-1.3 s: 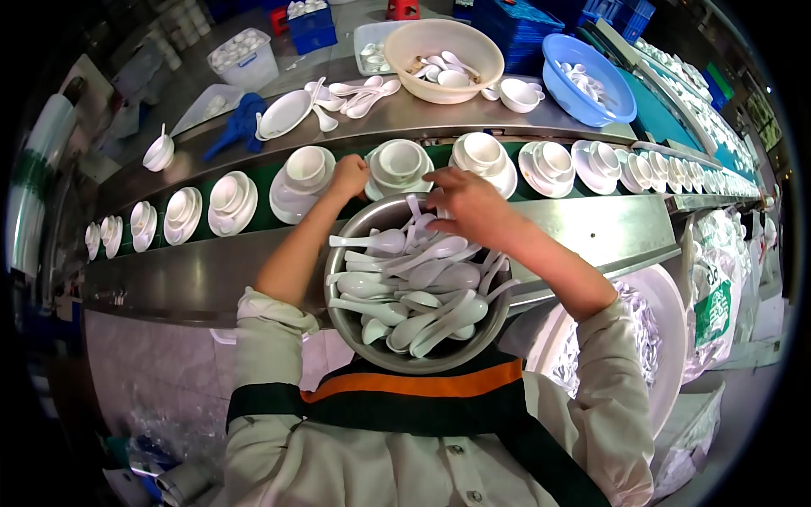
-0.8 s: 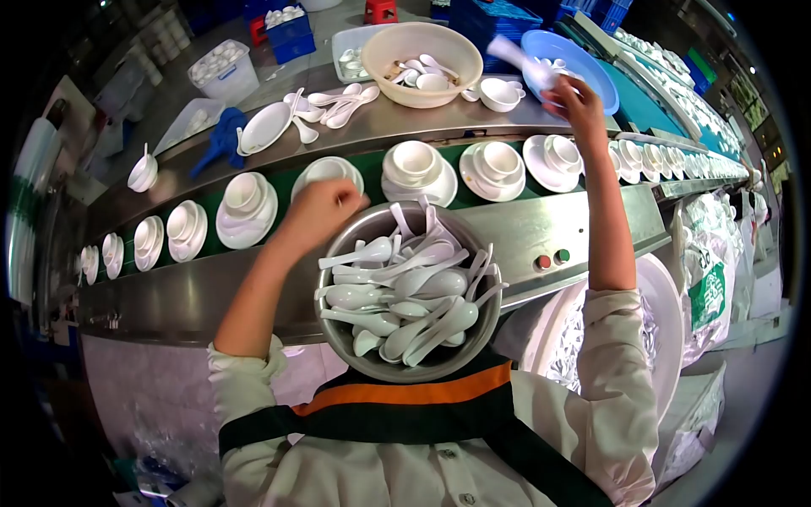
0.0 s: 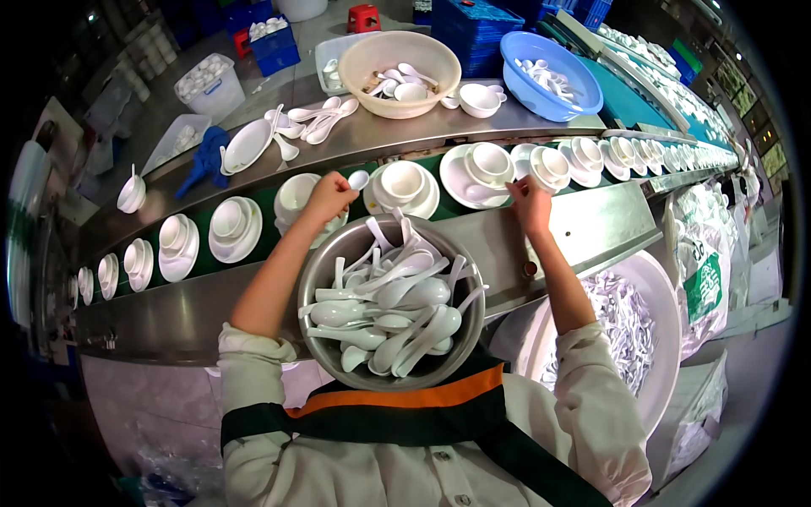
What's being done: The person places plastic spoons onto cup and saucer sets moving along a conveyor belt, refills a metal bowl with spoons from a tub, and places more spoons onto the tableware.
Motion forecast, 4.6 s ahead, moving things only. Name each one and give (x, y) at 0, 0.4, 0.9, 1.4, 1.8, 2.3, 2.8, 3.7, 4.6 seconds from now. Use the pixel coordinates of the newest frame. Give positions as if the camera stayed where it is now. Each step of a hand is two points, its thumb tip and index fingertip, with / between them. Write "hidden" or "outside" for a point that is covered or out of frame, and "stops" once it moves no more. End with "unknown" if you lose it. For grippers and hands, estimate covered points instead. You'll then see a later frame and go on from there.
white plastic spoon: (485, 193) (449, 201) (449, 201) hidden hidden hidden hidden hidden hidden
white plastic spoon: hidden hidden (416, 266) (399, 164) hidden hidden hidden hidden hidden
white plastic spoon: hidden (465, 303) (468, 297) (491, 227) (467, 195) (435, 208) hidden hidden hidden
white plastic spoon: hidden hidden hidden hidden hidden (495, 209) (462, 195) hidden hidden
white plastic spoon: hidden hidden hidden hidden hidden (401, 279) (362, 199) hidden hidden
left hand: (357, 192)/(348, 191) (326, 202)/(316, 189) (391, 275)/(387, 268) (396, 178)/(389, 181) (370, 182)/(366, 181) (390, 292)/(384, 277) (365, 194)/(368, 188) (425, 187)/(416, 187) (457, 223)/(452, 210)
right hand: (508, 185)/(517, 192) (471, 250)/(465, 227) (476, 269)/(480, 260) (537, 216)/(539, 207) (480, 204)/(485, 193) (537, 205)/(542, 195) (461, 235)/(462, 201) (552, 186)/(559, 184) (503, 239)/(497, 226)

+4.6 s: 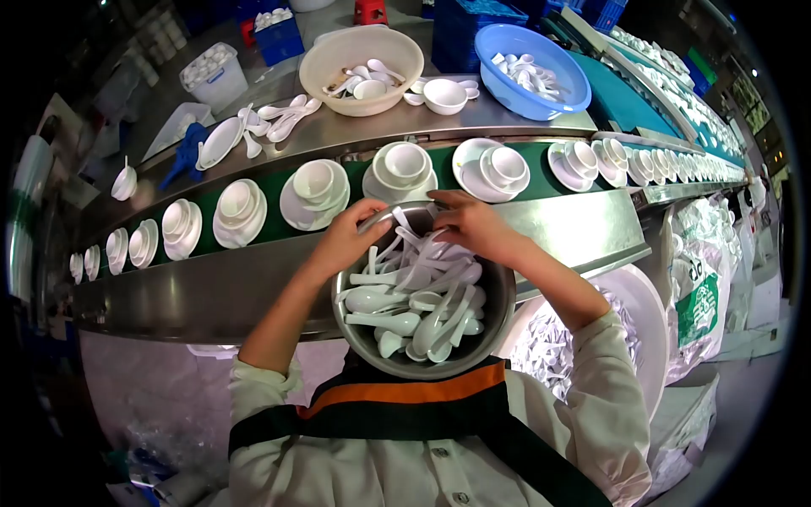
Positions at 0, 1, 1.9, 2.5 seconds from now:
white plastic spoon: hidden (475, 217) (477, 176) (487, 186)
left hand: (388, 225)/(387, 211) (411, 242)/(408, 234) (443, 177)/(431, 179) (467, 209)/(455, 204)
right hand: (442, 245)/(435, 229) (493, 202)/(487, 191) (493, 184)/(493, 180) (486, 236)/(478, 217)

